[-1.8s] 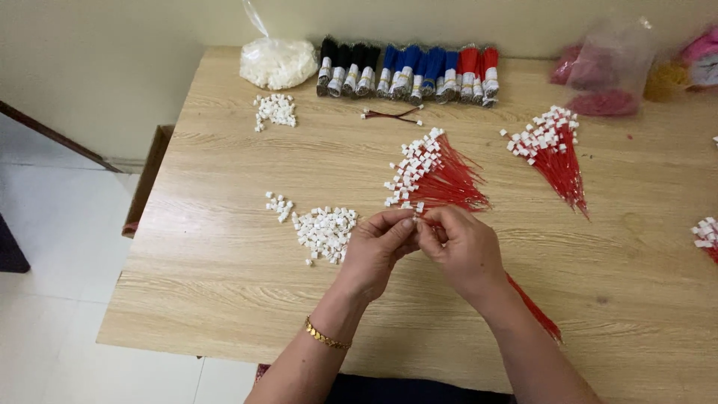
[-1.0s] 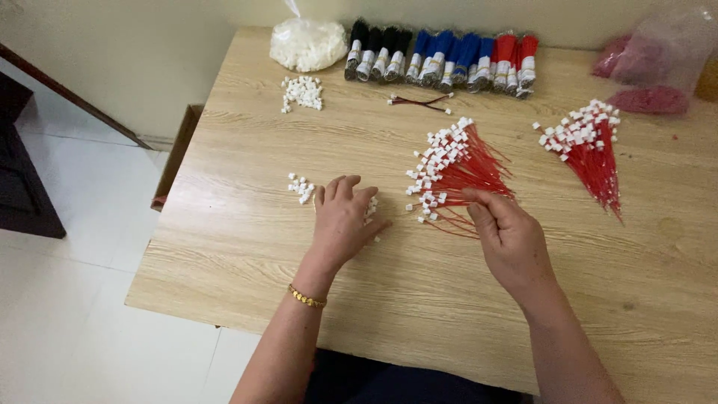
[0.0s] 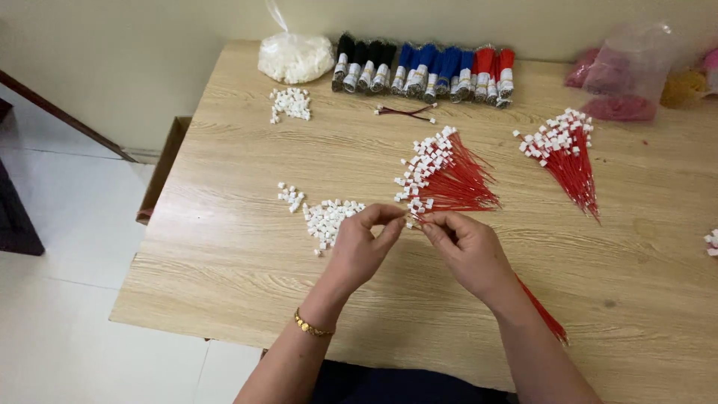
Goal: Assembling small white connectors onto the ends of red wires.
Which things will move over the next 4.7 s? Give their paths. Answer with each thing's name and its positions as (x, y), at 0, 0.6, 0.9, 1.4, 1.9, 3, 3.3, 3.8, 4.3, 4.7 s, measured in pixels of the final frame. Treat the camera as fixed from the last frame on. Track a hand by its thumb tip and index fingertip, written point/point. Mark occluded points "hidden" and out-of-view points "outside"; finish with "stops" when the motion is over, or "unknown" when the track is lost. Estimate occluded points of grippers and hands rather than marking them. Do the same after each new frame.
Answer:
small white connector: (405, 215) (417, 213) (414, 214) (416, 216) (416, 217) (386, 202) (339, 185) (282, 164) (284, 165) (287, 150)
left hand: (405, 223)/(407, 215) (407, 212)/(415, 204) (405, 209)/(409, 206) (408, 213)/(413, 209) (409, 216)/(413, 211) (379, 202)/(383, 195) (326, 165)/(323, 160) (279, 167)/(282, 161) (282, 178)/(280, 169) (291, 154)/(290, 142)
right hand: (426, 227)/(421, 227) (432, 217)/(430, 215) (428, 220)/(429, 223) (429, 222)/(431, 227) (424, 226)/(426, 229) (442, 223)/(441, 224) (444, 224)/(440, 225) (444, 222)/(441, 225) (439, 223)/(438, 228) (444, 225)/(445, 225)

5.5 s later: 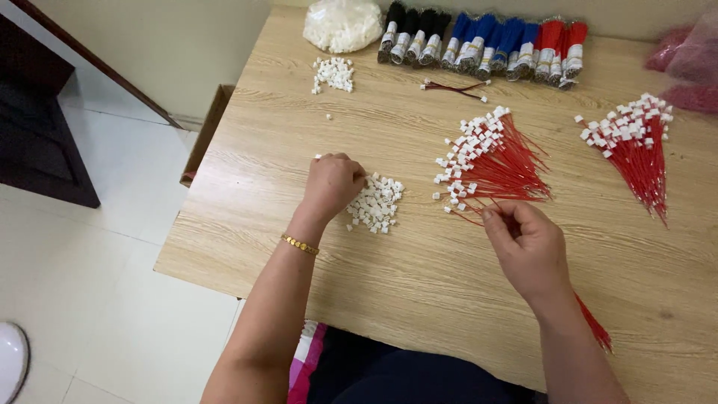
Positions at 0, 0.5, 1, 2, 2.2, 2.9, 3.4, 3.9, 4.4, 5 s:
bunch of red wires with white connectors: (470, 209) (479, 205) (484, 205) (474, 201) (475, 206) (481, 206) (470, 204) stops
small white connector: hidden (446, 200) (456, 210) (463, 208) (463, 209) hidden hidden hidden hidden hidden
small white connector: hidden hidden hidden hidden hidden hidden (438, 193) (452, 206) (452, 207) (449, 213)
left hand: (362, 181)/(361, 178) (438, 194)/(449, 191) (450, 200)/(465, 200) (464, 203)/(472, 203) (457, 208)/(460, 207) (407, 196)/(402, 180) (433, 198)/(430, 192) (443, 207)/(449, 201) (443, 209)/(451, 196) (448, 220)/(453, 203)
right hand: (488, 217)/(489, 217) (476, 216)/(477, 215) (474, 216)/(477, 221) (464, 216)/(470, 222) (470, 218)/(472, 217) (502, 205)/(501, 201) (473, 210)/(472, 208) (473, 215)/(473, 214) (475, 211)/(473, 214) (470, 222)/(474, 226)

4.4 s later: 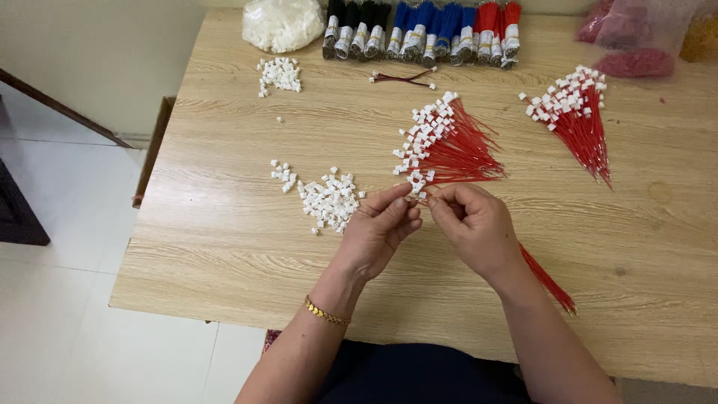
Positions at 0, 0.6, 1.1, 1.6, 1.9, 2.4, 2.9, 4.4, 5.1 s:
bunch of red wires with white connectors: (426, 195) (430, 196) (433, 197) (428, 192) (433, 194) (451, 200) (451, 200) (449, 199) hidden
bundle of bare-ended red wires: (546, 277) (546, 277) (546, 277) (546, 277) (546, 277) (552, 262) (537, 255) (546, 228) (448, 235)
left hand: (402, 201)/(409, 188) (408, 212)/(412, 194) (409, 213)/(412, 197) (412, 207)/(416, 194) (387, 204)/(385, 180) (370, 208)/(388, 216) (395, 225)/(411, 224) (453, 218)/(458, 217) (421, 163)/(436, 152)
right hand: (430, 201)/(429, 204) (427, 212)/(432, 216) (428, 209)/(435, 213) (420, 205)/(426, 207) (439, 180)/(431, 173) (521, 261)/(540, 250) (520, 264)/(534, 268) (532, 231)/(515, 234) (445, 226)/(441, 228)

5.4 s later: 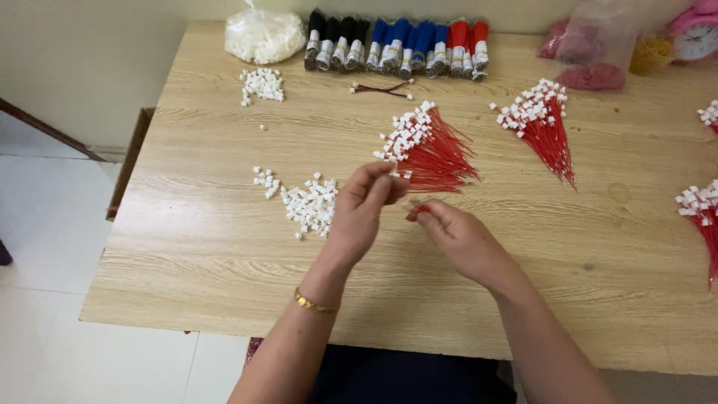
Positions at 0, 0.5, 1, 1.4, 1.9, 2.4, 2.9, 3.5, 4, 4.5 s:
small white connector: (394, 171) (400, 207) (397, 209) (392, 209) (394, 211) (398, 215) (397, 214) (400, 213) (403, 214) (400, 209)
left hand: (384, 179)/(394, 165) (397, 210)/(399, 206) (392, 208)/(397, 209) (388, 209)/(393, 199) (386, 215)/(392, 203) (391, 219)/(397, 208) (391, 216)/(395, 206) (391, 217)/(395, 206) (394, 218)/(396, 209) (392, 215)/(396, 203)
right hand: (417, 206)/(408, 215) (413, 212)/(413, 222) (407, 212)/(406, 207) (413, 212)/(414, 214) (411, 213)/(411, 221) (411, 216)/(421, 224) (410, 216)/(419, 221) (412, 214)/(420, 222) (414, 215)/(422, 223) (410, 212)/(420, 216)

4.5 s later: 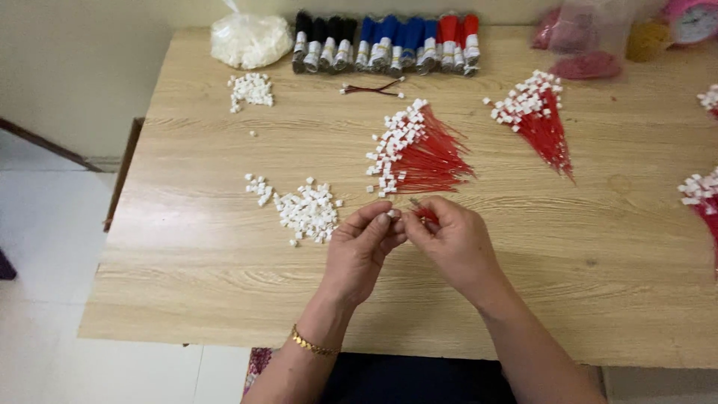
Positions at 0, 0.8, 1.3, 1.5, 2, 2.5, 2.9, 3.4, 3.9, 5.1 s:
bundle of bare-ended red wires: (427, 214) (419, 218) (419, 220) (424, 219) (440, 220) (446, 217) (449, 218) (443, 217) (437, 219) (415, 231)
small white connector: (393, 213) (392, 218) (394, 219) (391, 218) (371, 190) (301, 141) (284, 133) (281, 88) stops
small white connector: hidden hidden hidden hidden hidden hidden hidden hidden (371, 203) (399, 228)
left hand: (386, 219)/(390, 206) (386, 223)/(388, 211) (387, 223)/(390, 212) (384, 223)/(388, 211) (365, 194)/(367, 184) (301, 145)/(296, 134) (281, 136)/(283, 126) (346, 211)/(337, 196) (373, 210)/(372, 199) (399, 231)/(400, 222)
right hand: (403, 216)/(413, 220) (403, 218)/(412, 225) (407, 222)/(414, 229) (407, 218)/(414, 227) (422, 216)/(426, 223) (428, 219)/(429, 223) (429, 219)/(439, 236) (425, 219)/(428, 221) (414, 217)/(418, 222) (403, 230)/(408, 238)

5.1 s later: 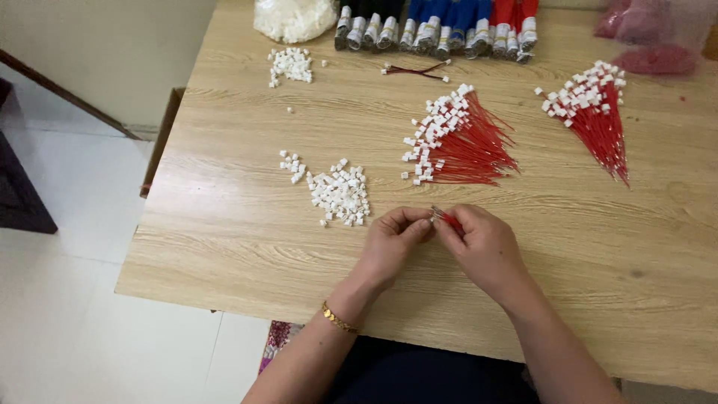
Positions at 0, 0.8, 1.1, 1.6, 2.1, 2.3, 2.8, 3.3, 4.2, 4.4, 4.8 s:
bundle of bare-ended red wires: (451, 222) (492, 194) (481, 198) (473, 203) (471, 201) (460, 208) (447, 215) (451, 218) stops
small white connector: (432, 218) (414, 206) (413, 206) (414, 206) (415, 206) (414, 205) hidden hidden hidden hidden hidden
small white connector: hidden hidden hidden hidden (378, 189) (390, 197) (418, 215) stops
left hand: (433, 221)/(434, 212) (366, 232)/(364, 200) (369, 222)/(371, 208) (379, 225)/(376, 213) (373, 193)/(377, 177) (384, 202)/(389, 189) (413, 214)/(417, 206) (424, 217)/(424, 213) (413, 211)/(419, 207) stops
right hand: (439, 220)/(443, 229) (483, 188)/(479, 199) (472, 198)/(468, 205) (465, 198)/(460, 200) (468, 196)/(462, 197) (453, 207)/(449, 211) (435, 214)/(435, 218) (440, 217)/(441, 223) stops

